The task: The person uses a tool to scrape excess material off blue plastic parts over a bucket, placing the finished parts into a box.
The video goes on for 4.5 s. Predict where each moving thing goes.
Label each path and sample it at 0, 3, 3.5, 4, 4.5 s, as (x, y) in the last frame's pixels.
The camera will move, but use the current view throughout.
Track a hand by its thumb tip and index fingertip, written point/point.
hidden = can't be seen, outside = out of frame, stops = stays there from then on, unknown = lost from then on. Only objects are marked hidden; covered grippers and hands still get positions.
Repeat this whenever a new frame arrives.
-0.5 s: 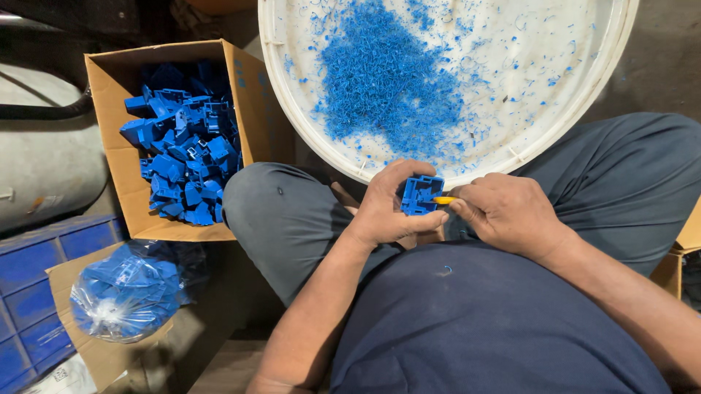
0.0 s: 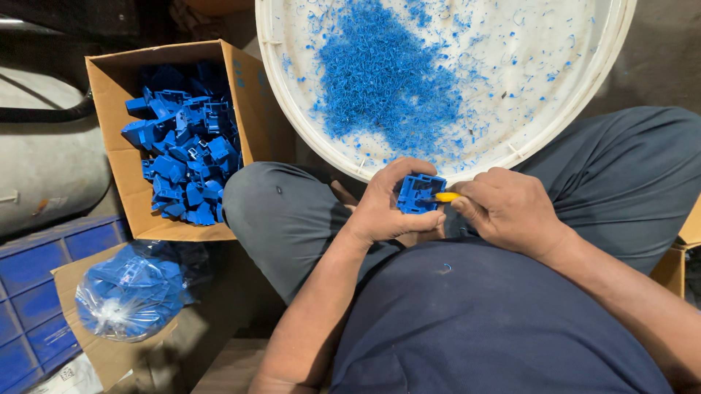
yellow-handled scraping knife: (446, 197) hidden (451, 153) (440, 184) (447, 184)
blue plastic housing: (419, 194) (417, 134) (418, 173) (415, 186) (427, 186)
left hand: (439, 220)/(435, 178) (405, 108)/(410, 100) (417, 148)/(418, 147) (414, 161)/(410, 158) (417, 163)/(414, 157)

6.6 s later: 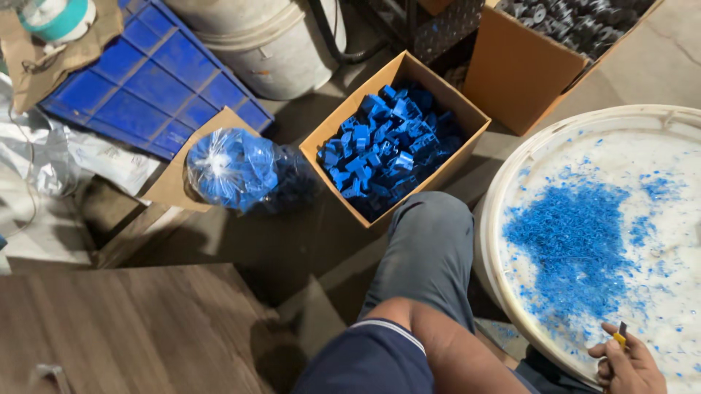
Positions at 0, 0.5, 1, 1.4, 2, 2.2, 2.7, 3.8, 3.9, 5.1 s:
yellow-handled scraping knife: (620, 337) (603, 336) outside outside (591, 318) (598, 316) (606, 318) (585, 321) (583, 321) (573, 330)
blue plastic housing: outside outside outside outside (589, 292) (584, 296) (577, 304) (574, 313) stops
right hand: (611, 338)/(607, 324) (592, 337)/(590, 323) outside outside (586, 325)/(583, 311) (600, 328)/(592, 311) (552, 323)/(598, 311) (540, 325)/(580, 336) (541, 325)/(579, 337) (541, 321)/(573, 343)

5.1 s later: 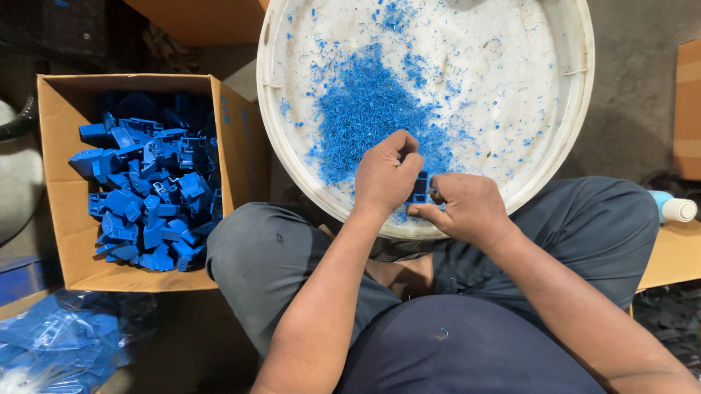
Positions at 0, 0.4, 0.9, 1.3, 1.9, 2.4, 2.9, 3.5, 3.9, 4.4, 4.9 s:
yellow-handled scraping knife: (434, 194) (434, 199) (446, 172) (450, 162) (444, 164) (439, 172) (435, 180) (439, 168) (434, 179) (443, 167) (437, 170)
blue plastic housing: (418, 189) (416, 187) (418, 167) (414, 170) (420, 174) (421, 177) (418, 169) (425, 167) (428, 167) (410, 164) (416, 153)
left hand: (416, 156)/(415, 154) (414, 155)/(412, 154) (407, 134)/(414, 140) (409, 136)/(414, 154) (417, 141)/(414, 162) (423, 144)/(417, 165) (405, 132)/(406, 158) (413, 137)/(408, 159) (418, 140)/(410, 162) (413, 142)/(407, 143) (415, 153)/(408, 147)
right hand: (408, 212)/(442, 202) (408, 211)/(440, 203) (427, 177)/(434, 172) (423, 182)/(441, 167) (414, 188)/(443, 170) (415, 195)/(444, 179) (413, 189)/(433, 188) (417, 185)/(442, 171) (420, 186)/(443, 187) (414, 185)/(437, 176) (410, 181)/(440, 185)

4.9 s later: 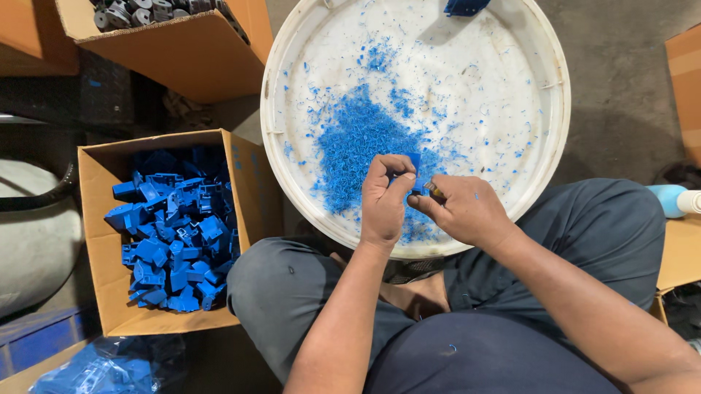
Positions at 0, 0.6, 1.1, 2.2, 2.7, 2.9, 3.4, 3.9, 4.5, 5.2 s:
blue plastic housing: (412, 177) (413, 188) (415, 197) (414, 194) stops
left hand: (410, 177)/(403, 172) (408, 160)/(411, 179) (415, 163)/(415, 181) (412, 164)/(412, 182) (417, 142)/(419, 152) (414, 138)/(415, 149) (414, 163)/(412, 173) stops
right hand: (410, 203)/(439, 204) (415, 217)/(439, 189) (411, 237)/(435, 193) (415, 227)/(440, 209) unknown

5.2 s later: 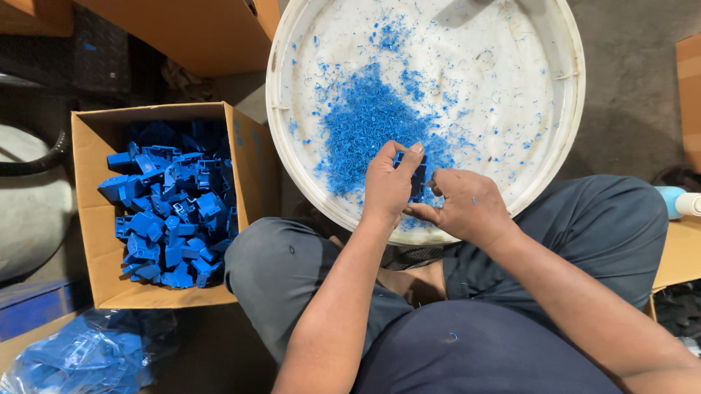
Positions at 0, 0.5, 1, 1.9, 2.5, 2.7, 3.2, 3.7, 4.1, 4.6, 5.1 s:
yellow-handled scraping knife: (434, 187) (434, 192) (432, 178) (438, 174) (437, 173) (434, 176) (437, 176) (435, 176) (438, 177) (438, 178) (443, 192)
blue plastic housing: (415, 180) (407, 175) (407, 167) (410, 166) (409, 166) (411, 166) (410, 169) (410, 170) (412, 171) (412, 173) (417, 177)
left hand: (419, 147)/(415, 161) (399, 141)/(400, 151) (387, 146)/(392, 150) (407, 140)/(399, 148) (412, 139)/(400, 155) (416, 141)/(400, 157) (413, 141)/(398, 157) (415, 142)/(400, 156) (417, 142)/(405, 155) (423, 146)/(408, 159) (429, 150)/(412, 163)
right hand: (408, 211)/(439, 192) (409, 203)/(439, 202) (409, 187)/(436, 191) (412, 193)/(436, 176) (412, 193)/(438, 177) (411, 196)/(437, 179) (412, 199)/(436, 176) (410, 198)/(436, 180) (411, 200)/(435, 180) (410, 204)/(439, 181) (413, 209)/(446, 193)

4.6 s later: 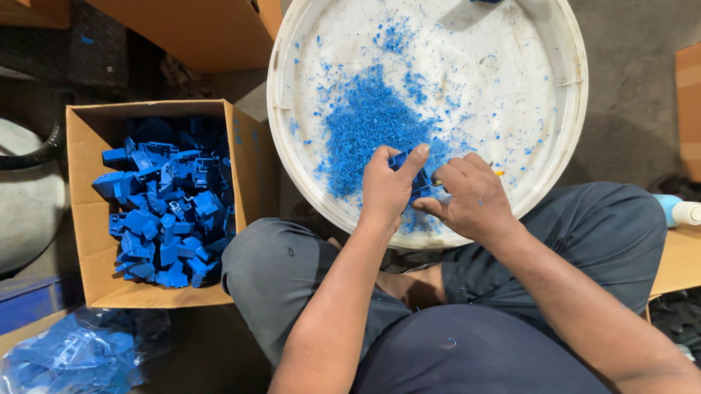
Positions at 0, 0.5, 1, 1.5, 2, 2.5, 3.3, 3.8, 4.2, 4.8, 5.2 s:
yellow-handled scraping knife: (440, 182) (445, 196) (447, 193) (446, 206) (451, 184) (433, 186) (433, 188) (432, 190) (428, 204) (430, 194) (427, 205)
blue plastic housing: (414, 176) (419, 180) (422, 179) (419, 176) (424, 181) (418, 189) stops
left hand: (425, 148)/(410, 161) (432, 153)/(414, 166) (435, 154)/(422, 160) (431, 153)/(419, 157) (418, 150)/(418, 142) (420, 156)/(417, 150) (422, 155)/(414, 150) stops
right hand: (411, 207)/(441, 185) (414, 213)/(448, 197) (412, 213)/(448, 192) (413, 212)/(448, 204) (431, 187)/(442, 180) (407, 223)/(435, 190) (407, 218)/(436, 192) (407, 218)/(437, 194) (405, 218)/(433, 209) (404, 216)/(433, 197) (405, 214)/(435, 214)

